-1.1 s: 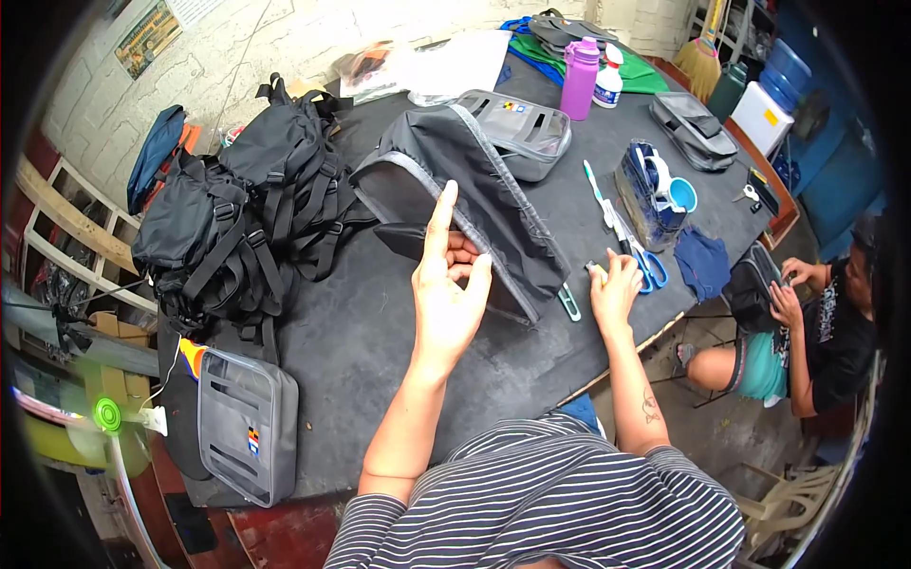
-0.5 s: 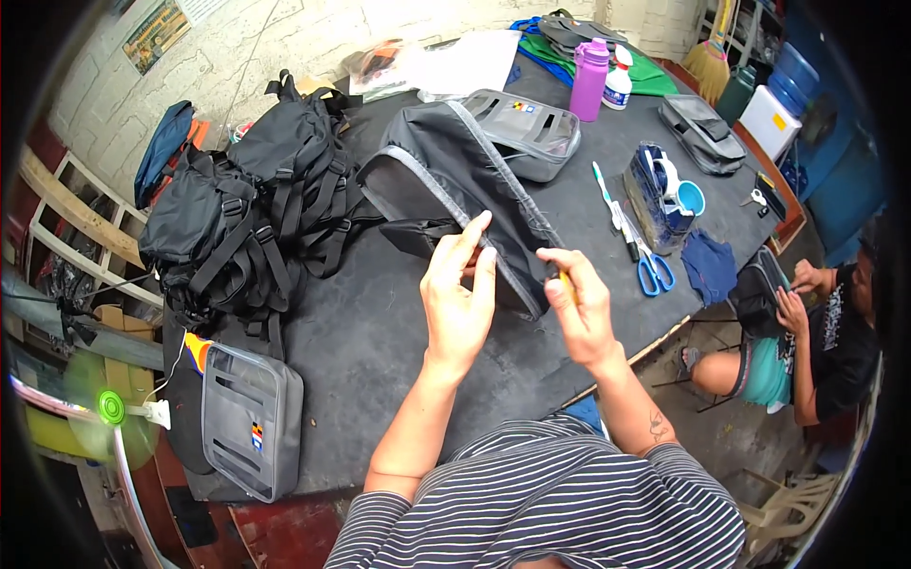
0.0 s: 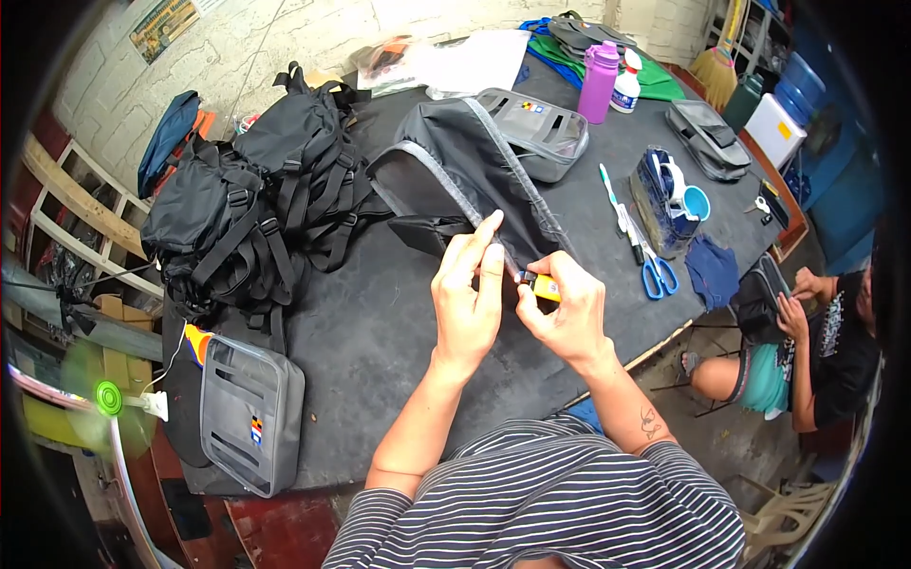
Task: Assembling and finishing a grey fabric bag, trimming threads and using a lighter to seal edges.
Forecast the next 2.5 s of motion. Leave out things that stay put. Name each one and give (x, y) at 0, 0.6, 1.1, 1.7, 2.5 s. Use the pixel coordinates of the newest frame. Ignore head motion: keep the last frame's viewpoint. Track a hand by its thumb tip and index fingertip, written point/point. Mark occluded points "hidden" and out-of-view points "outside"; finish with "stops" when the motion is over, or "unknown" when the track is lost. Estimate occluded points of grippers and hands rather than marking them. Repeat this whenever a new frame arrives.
yellow lighter: (544, 286) (565, 268) (544, 274) (543, 284) (542, 286)
left hand: (496, 249)/(496, 220) (503, 261)/(489, 219) (521, 280)/(478, 204) (508, 274)/(482, 209) (502, 282)/(491, 216)
right hand: (524, 289)/(540, 274) (538, 269)/(550, 258) (517, 275)/(540, 254) (511, 283)/(532, 265) (515, 283)/(536, 272)

